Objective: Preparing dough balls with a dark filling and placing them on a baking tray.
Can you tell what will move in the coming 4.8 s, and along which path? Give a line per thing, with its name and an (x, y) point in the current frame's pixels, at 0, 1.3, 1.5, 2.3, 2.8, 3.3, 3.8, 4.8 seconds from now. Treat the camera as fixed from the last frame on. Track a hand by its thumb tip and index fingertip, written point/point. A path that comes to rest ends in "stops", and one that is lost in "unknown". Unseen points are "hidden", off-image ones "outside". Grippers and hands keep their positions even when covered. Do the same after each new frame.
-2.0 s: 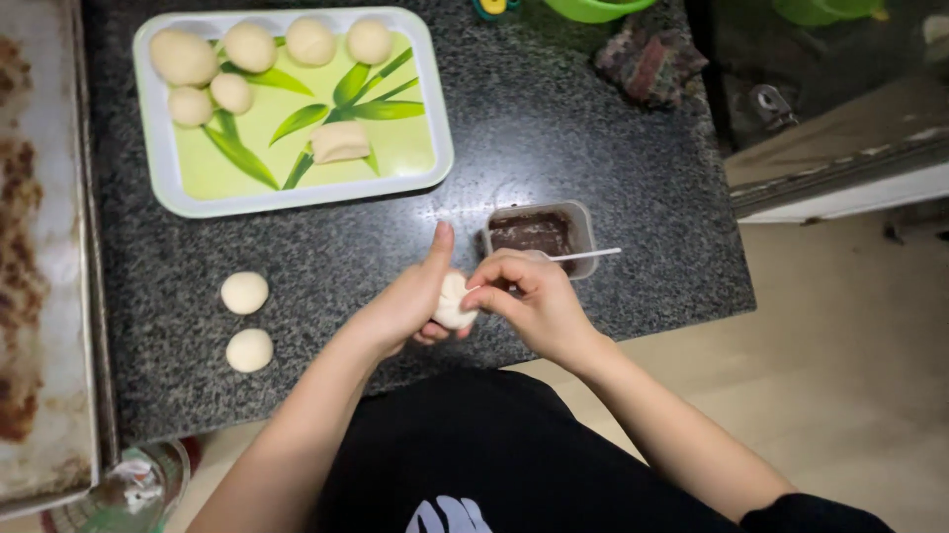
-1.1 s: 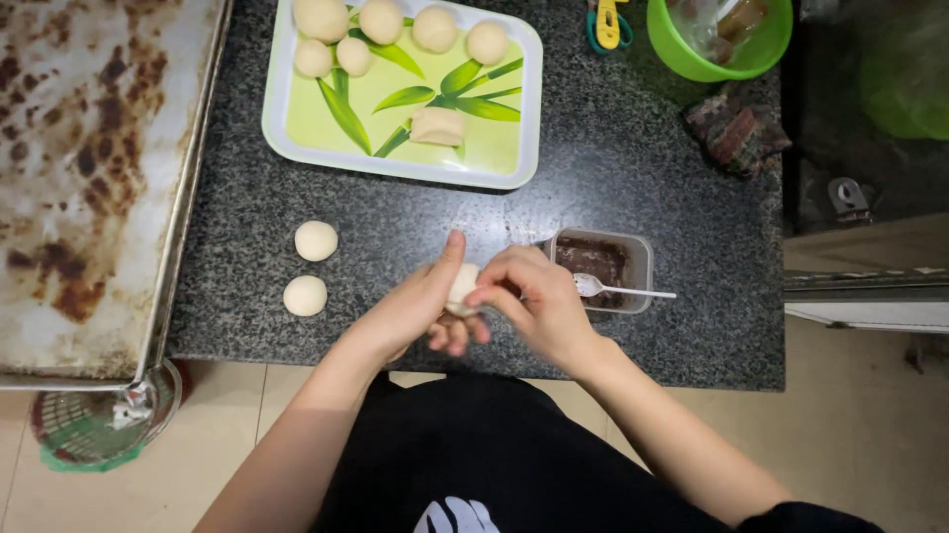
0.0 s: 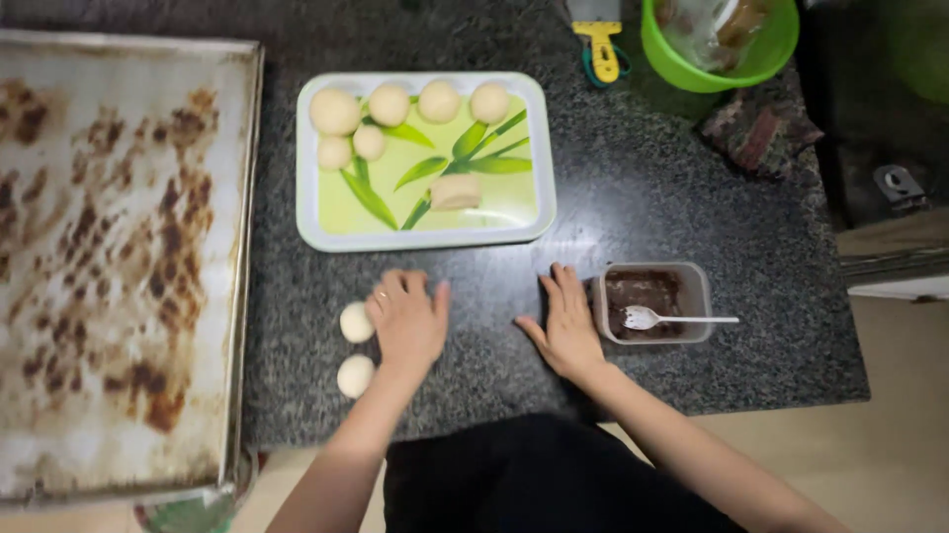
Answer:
white plastic spork: (679, 318) (679, 318) (679, 318) (684, 324) (641, 324) (649, 342) (701, 330) (661, 357)
clear plastic tub of dark filling: (654, 303) (654, 303) (654, 303) (654, 303) (662, 297) (670, 325) (670, 331) (675, 336)
left hand: (447, 289)/(422, 284) (536, 318)/(526, 300) (559, 310)/(548, 273) (570, 315)/(550, 261) (611, 300)/(601, 297) (619, 328)/(606, 323) (617, 328)/(606, 321) (622, 337)/(610, 328)
right hand: (517, 320)/(544, 279) (564, 318)/(558, 299) (643, 341)/(635, 328) (699, 330)/(689, 321) (655, 338)/(646, 320) (667, 359)/(657, 344) (727, 332)/(711, 324) (688, 354)/(669, 350)

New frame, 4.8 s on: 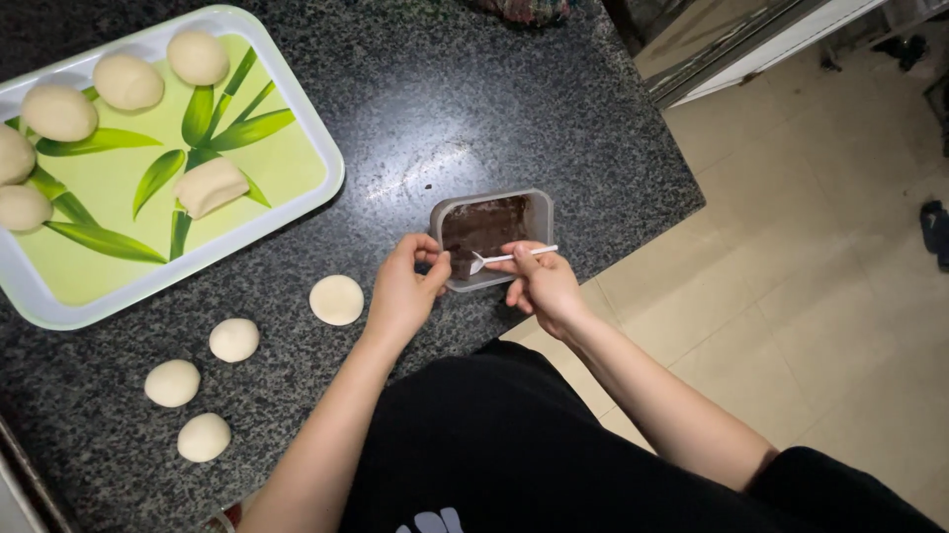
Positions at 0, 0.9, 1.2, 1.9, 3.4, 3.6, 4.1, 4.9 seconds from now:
small white dough ball: (337, 299) (344, 296) (346, 301) (365, 289) (471, 229) (469, 229) (471, 235) (462, 235)
white plastic spork: (513, 256) (531, 236) (529, 234) (549, 234) (561, 228) (566, 229) (581, 222) (573, 216)
left hand: (448, 260)/(437, 255) (352, 299)/(325, 268) (353, 318)/(346, 306) (381, 298)/(365, 289) (507, 246)/(467, 201) (498, 247)/(465, 203) (479, 242)/(468, 207) (454, 233)/(458, 209)
right hand: (525, 246)/(509, 249) (541, 225)/(528, 228) (539, 221)/(526, 224) (556, 223)/(542, 224) (560, 235)/(535, 236) (561, 237)/(538, 237) (584, 228)/(562, 230) (570, 219)/(562, 214)

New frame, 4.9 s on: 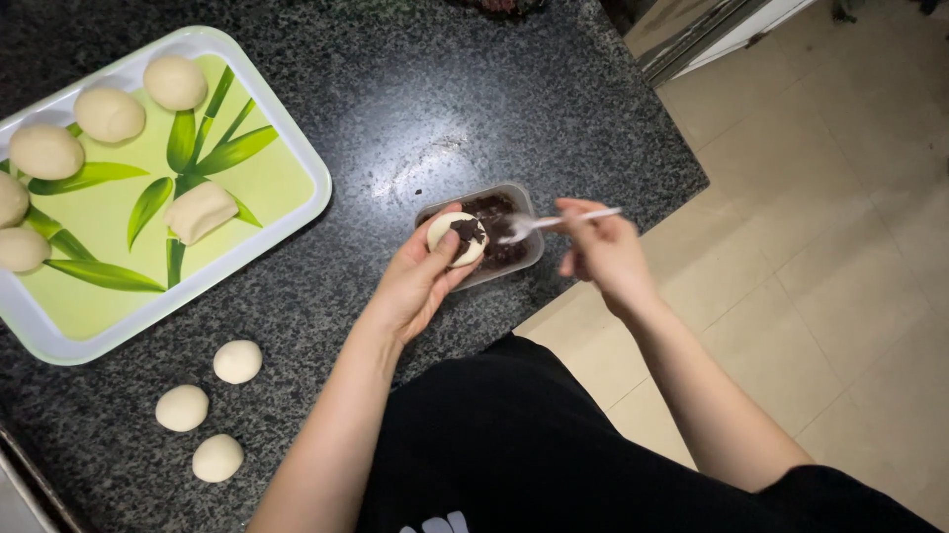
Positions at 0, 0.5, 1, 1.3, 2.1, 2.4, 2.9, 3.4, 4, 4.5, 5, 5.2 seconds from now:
small white dough ball: (457, 238) (461, 249) (453, 252) (452, 257) (456, 269) (448, 271) (450, 278) (454, 283) (451, 294) (451, 297) (453, 251) (451, 264)
white plastic spork: (560, 221) (533, 244) stops
left hand: (450, 234)/(455, 208) (437, 229)/(462, 214) (438, 240)/(453, 218) (453, 263)/(457, 222) (456, 275)/(466, 239) (448, 270)/(458, 239) (436, 276)/(458, 244) (456, 284)/(461, 244) (448, 293)/(458, 251) (435, 297)/(433, 240) (419, 226)/(463, 227) (423, 229)/(470, 244)
right hand: (570, 211)/(561, 206) (477, 260)/(480, 233) (490, 250)/(493, 218) (480, 272)/(476, 248) (468, 278)/(463, 257) (460, 278)/(452, 264) (469, 303)/(465, 259) (464, 299)/(475, 270) (455, 309)/(459, 277) (454, 309)/(451, 279) (459, 281)/(467, 220) (460, 271)/(462, 260)

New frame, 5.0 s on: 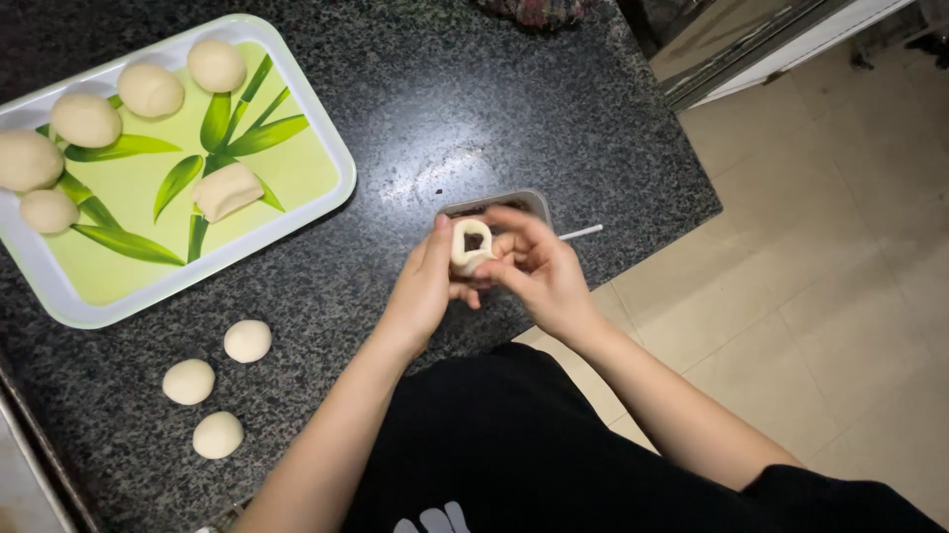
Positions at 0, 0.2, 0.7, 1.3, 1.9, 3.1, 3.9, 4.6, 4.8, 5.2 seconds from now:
small white dough ball: (472, 246) (468, 258) (462, 270) (456, 285) (453, 277) (449, 269) (451, 276) (438, 285) (425, 294) (392, 309)
left hand: (440, 218)/(481, 223) (443, 222)/(486, 241) (442, 221)/(476, 264) (443, 219)/(463, 294) (420, 201)/(471, 270) (428, 215)/(464, 273) (406, 208)/(463, 288) (391, 211)/(470, 251) (383, 244)/(430, 251) (349, 336)/(391, 316)
right hand: (475, 274)/(487, 215) (477, 265)/(480, 254) (459, 275)/(465, 257) (460, 284)/(465, 275) (466, 270)/(471, 272) (454, 287)/(475, 274) (451, 272)/(464, 270) (427, 330)/(412, 221) (406, 316)/(384, 280) (394, 430)/(360, 388)

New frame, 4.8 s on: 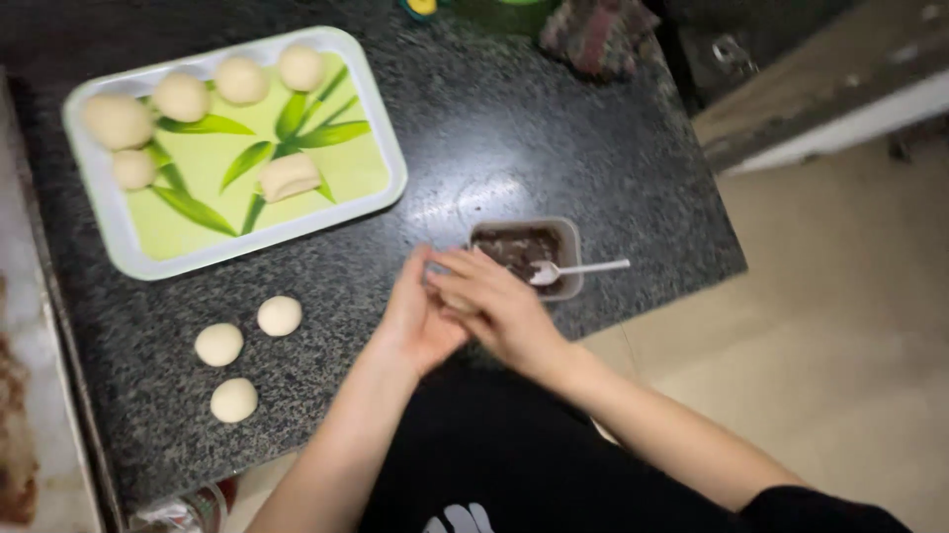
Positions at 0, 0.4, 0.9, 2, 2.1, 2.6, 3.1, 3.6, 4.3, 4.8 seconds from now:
small white dough ball: (457, 301) (416, 314) (367, 331) hidden hidden (374, 359) (399, 337) (392, 341) (382, 347) (391, 341)
left hand: (423, 248)/(464, 263) (375, 329)/(417, 318) (167, 399)/(212, 370) (184, 395)/(165, 378) stops
right hand: (440, 314)/(427, 277) (409, 422)/(384, 375) (357, 336)/(352, 313) (372, 293)/(366, 273) (337, 335)/(335, 319) (377, 372)/(361, 354) (400, 336)/(398, 301) (373, 287)/(363, 274) (385, 361)/(383, 353) (389, 335)/(389, 311)

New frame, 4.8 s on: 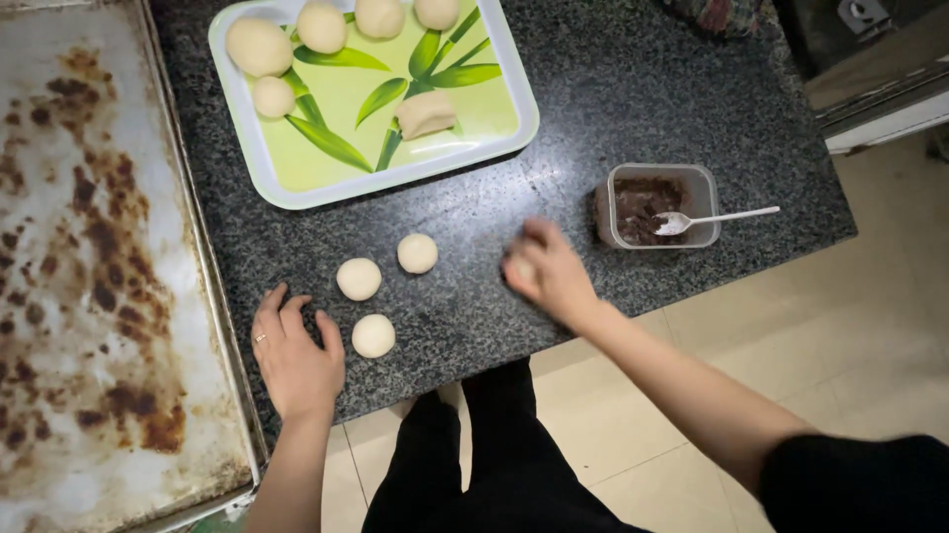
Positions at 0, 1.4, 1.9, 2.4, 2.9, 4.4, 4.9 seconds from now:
small white dough ball: (523, 271) (501, 245) (482, 252) (481, 265) (495, 282) (402, 330) (2, 499)
left hand: (324, 316)/(308, 301) (323, 316)/(309, 301) (323, 317)/(309, 302) (316, 316)/(303, 301) (452, 326)/(448, 295) (440, 345)/(390, 306) (39, 492)/outside
right hand: (509, 270)/(509, 247) (487, 237)/(485, 219) (461, 243)/(459, 220) (453, 285)/(472, 227) (544, 254)/(551, 219) (535, 251)/(534, 237) (513, 248)/(519, 230)

